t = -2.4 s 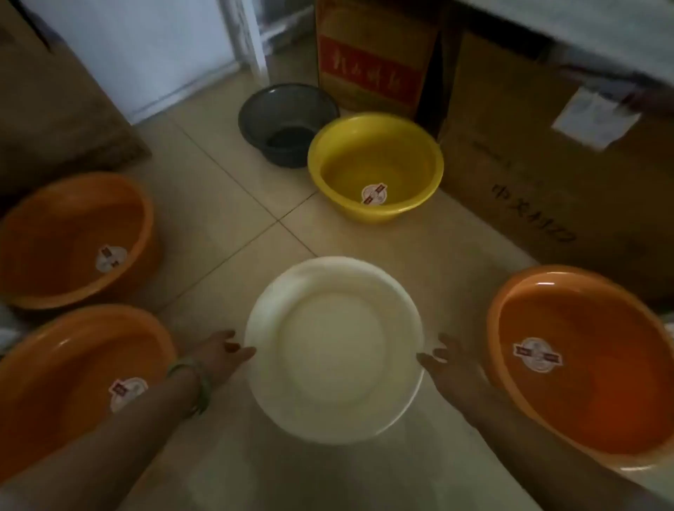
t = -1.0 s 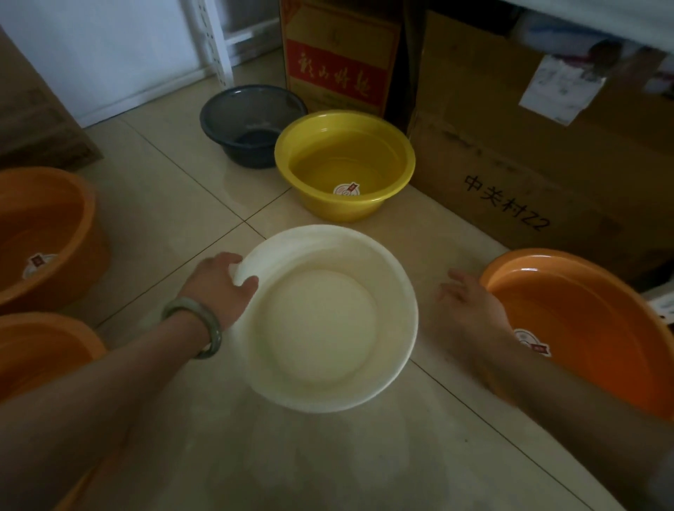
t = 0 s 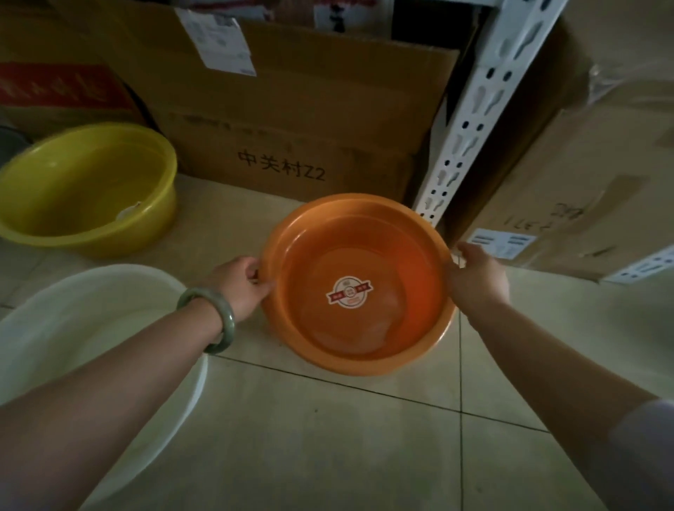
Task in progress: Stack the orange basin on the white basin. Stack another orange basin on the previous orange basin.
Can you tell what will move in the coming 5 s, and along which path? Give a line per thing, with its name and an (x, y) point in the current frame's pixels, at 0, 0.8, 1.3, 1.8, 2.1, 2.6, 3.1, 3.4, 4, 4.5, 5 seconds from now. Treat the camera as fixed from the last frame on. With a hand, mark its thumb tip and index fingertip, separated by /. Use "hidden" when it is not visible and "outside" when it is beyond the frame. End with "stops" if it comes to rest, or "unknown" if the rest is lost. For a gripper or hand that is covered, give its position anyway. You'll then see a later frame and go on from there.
orange plastic basin: (358, 284) (212, 252) (1, 347) (31, 388) (65, 387) (72, 382) (46, 400) stops
left hand: (282, 279)/(267, 258) (94, 245)/(96, 230) outside outside outside outside outside outside outside outside outside
right hand: (451, 259)/(458, 237) (337, 216)/(339, 233) (141, 272)/(157, 256) (159, 315)/(164, 299) (168, 324)/(169, 302) (166, 319)/(185, 290) (54, 360)/(45, 313) outside outside outside outside

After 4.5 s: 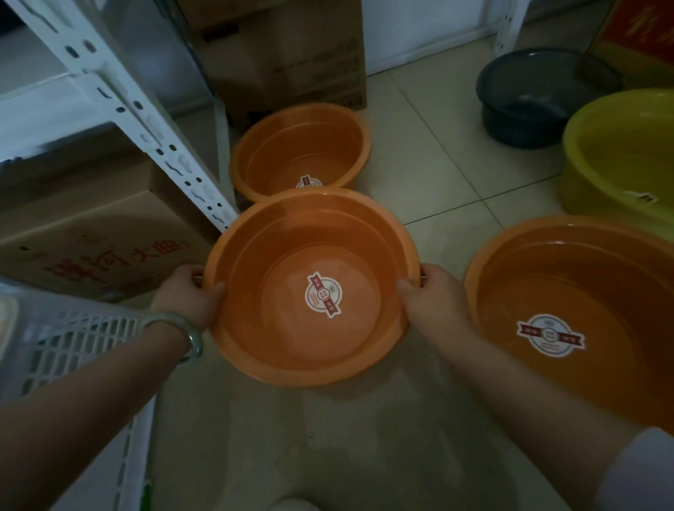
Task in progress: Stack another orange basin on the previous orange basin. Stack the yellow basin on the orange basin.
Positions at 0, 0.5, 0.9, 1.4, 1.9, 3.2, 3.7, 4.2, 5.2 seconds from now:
orange plastic basin: (312, 287) (434, 199) (632, 261) (599, 323) (593, 327) (633, 325) stops
yellow plastic basin: (627, 163) (627, 163) (627, 163) (627, 163) (627, 163) (627, 163) outside outside outside
left hand: (225, 279)/(206, 269) (322, 171)/(298, 151) (496, 197)/(475, 175) (503, 259)/(493, 232) (509, 257)/(505, 230) (599, 174)/(552, 168) (583, 154)/(571, 152) (620, 95)/(624, 98) (608, 228)/(587, 180)
right hand: (400, 280)/(403, 291) (574, 232)/(566, 222) outside outside outside outside outside outside outside

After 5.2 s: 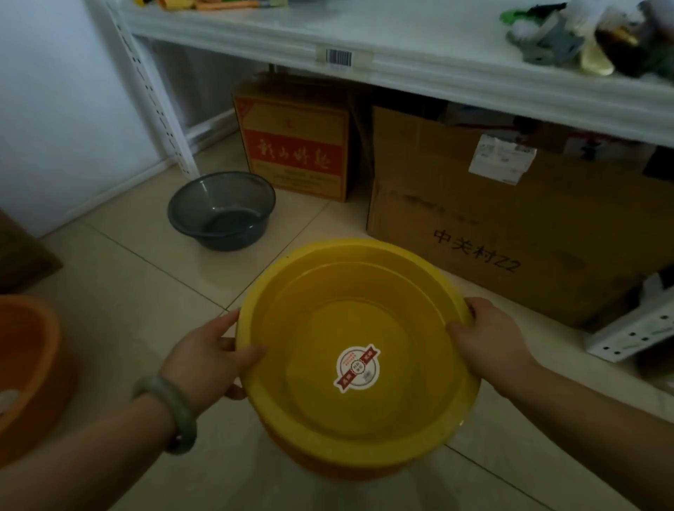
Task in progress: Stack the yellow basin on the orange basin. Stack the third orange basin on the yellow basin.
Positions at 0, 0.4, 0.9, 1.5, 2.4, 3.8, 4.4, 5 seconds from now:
yellow plastic basin: (356, 353) (351, 371) (298, 361) (239, 337) (200, 337) (200, 337) (200, 337) hidden
orange plastic basin: (26, 374) (26, 374) (26, 374) (26, 374) (26, 374) (156, 247) (270, 311) (271, 341)
left hand: (268, 339)/(247, 301) (269, 364)/(255, 323) (215, 366)/(203, 327) (159, 350)/(150, 319) outside outside (130, 306)/(113, 266) (162, 333)/(148, 295)
right hand: (445, 319)/(452, 302) (427, 344)/(431, 324) (373, 331)/(379, 302) (316, 307)/(323, 280) (57, 301)/(57, 259) (180, 213)/(204, 187) (317, 269)/(323, 248) (317, 294)/(325, 271)

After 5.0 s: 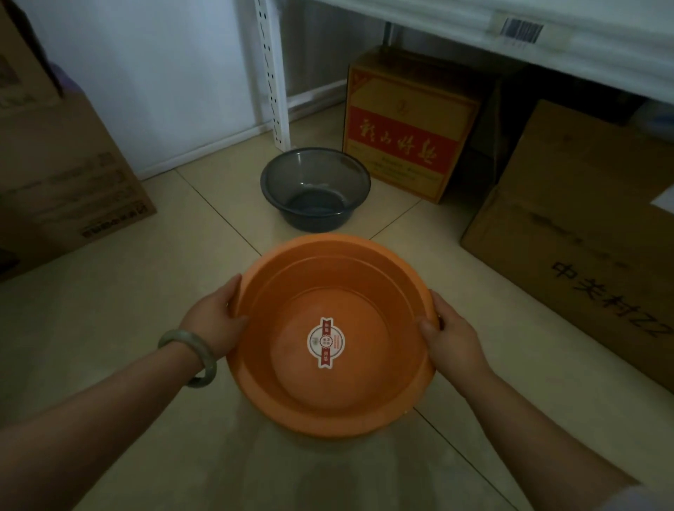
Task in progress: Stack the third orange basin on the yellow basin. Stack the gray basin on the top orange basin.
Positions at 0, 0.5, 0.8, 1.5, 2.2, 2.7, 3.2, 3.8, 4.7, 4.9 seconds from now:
orange plastic basin: (332, 335) (368, 322) (367, 324) (321, 341) stops
gray translucent basin: (315, 189) (315, 189) (315, 189) (315, 189) (316, 190) (317, 144) (326, 215) (310, 298) (314, 309) (314, 309)
left hand: (248, 312)/(240, 267) (292, 282)/(284, 240) (292, 282)/(287, 242) (260, 216)/(255, 221) (278, 197)/(284, 206) (267, 156)/(268, 159) (242, 213)/(246, 217) (239, 296)/(237, 287) (247, 316)/(212, 261) (247, 310)/(237, 306)
right hand: (417, 310)/(426, 284) (448, 301)/(461, 279) (445, 299)/(456, 280) (358, 201)/(374, 200) (356, 198)/(357, 202) (372, 166)/(372, 165) (406, 222)/(403, 225) (377, 300)/(382, 302) (375, 308)/(405, 284) (376, 309)/(385, 311)

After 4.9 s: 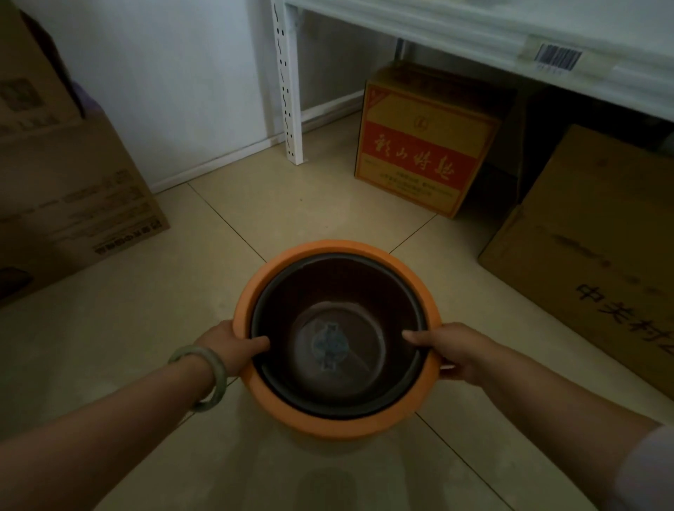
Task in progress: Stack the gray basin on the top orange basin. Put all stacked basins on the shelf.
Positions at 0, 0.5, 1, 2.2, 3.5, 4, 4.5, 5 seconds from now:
orange plastic basin: (337, 426) (337, 425) (332, 412) outside outside outside outside outside
gray translucent basin: (338, 335) (338, 335) (338, 322) outside outside outside outside outside
left hand: (270, 336)/(260, 332) (246, 327)/(258, 336) (239, 308)/(250, 315) outside outside outside outside outside
right hand: (403, 336)/(411, 337) (430, 336)/(416, 342) (432, 324)/(425, 330) outside outside outside outside outside

